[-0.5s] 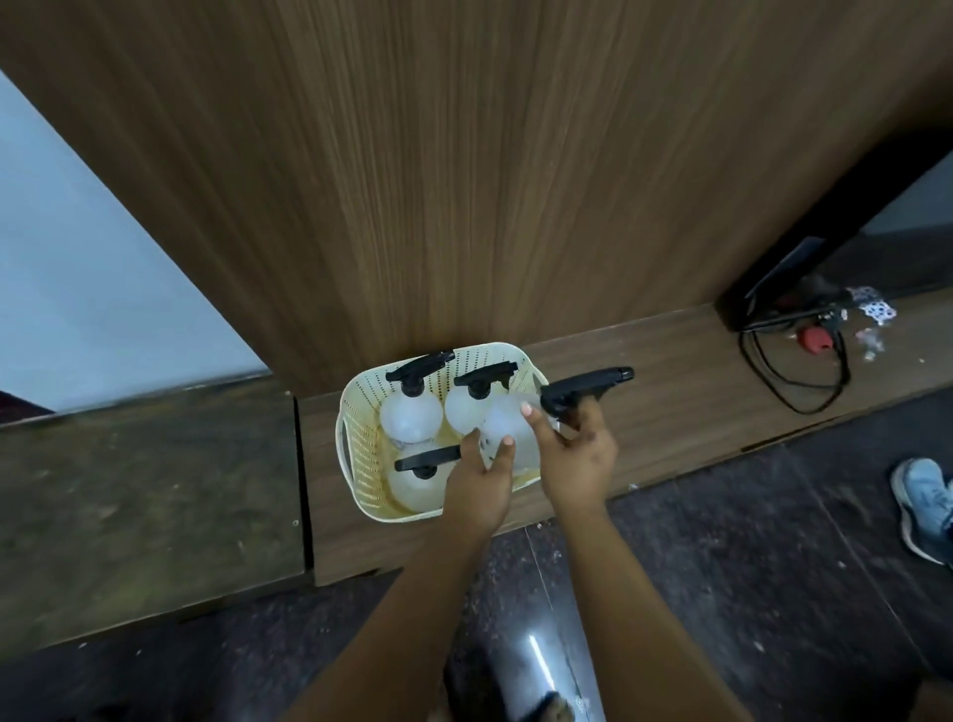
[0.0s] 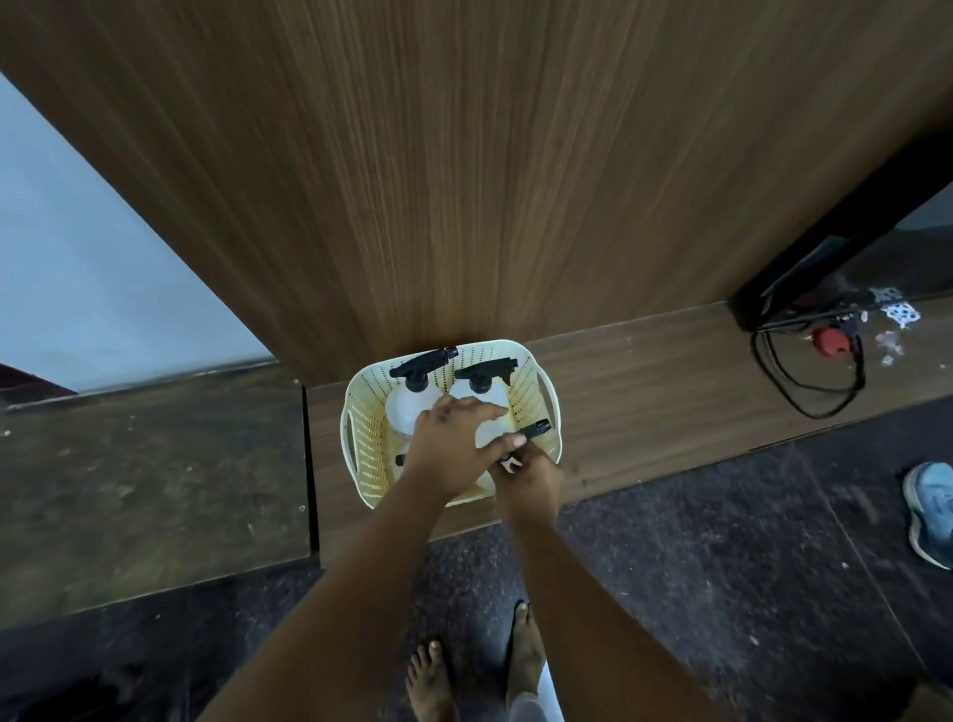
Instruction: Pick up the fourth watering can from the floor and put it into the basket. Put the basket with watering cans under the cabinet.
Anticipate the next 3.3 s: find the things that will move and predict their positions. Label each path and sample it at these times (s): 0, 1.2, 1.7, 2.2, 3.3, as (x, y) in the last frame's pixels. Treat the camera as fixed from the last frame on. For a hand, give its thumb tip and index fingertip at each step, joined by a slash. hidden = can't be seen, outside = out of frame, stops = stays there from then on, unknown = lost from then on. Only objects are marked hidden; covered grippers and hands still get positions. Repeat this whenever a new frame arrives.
white spray bottle with black nozzle: (500, 444) (491, 452) (492, 468) (511, 565) (507, 553)
pale yellow plastic basket: (450, 424) (452, 425) (451, 441) (468, 535) (481, 539)
left hand: (516, 431)/(501, 407) (386, 435)/(352, 403) (344, 460)/(355, 452) (338, 539)/(355, 548) (421, 561)/(401, 545)
right hand: (490, 451)/(499, 448) (543, 389)/(544, 389) (557, 404)/(541, 402) (592, 493)/(569, 497) (544, 523)/(541, 530)

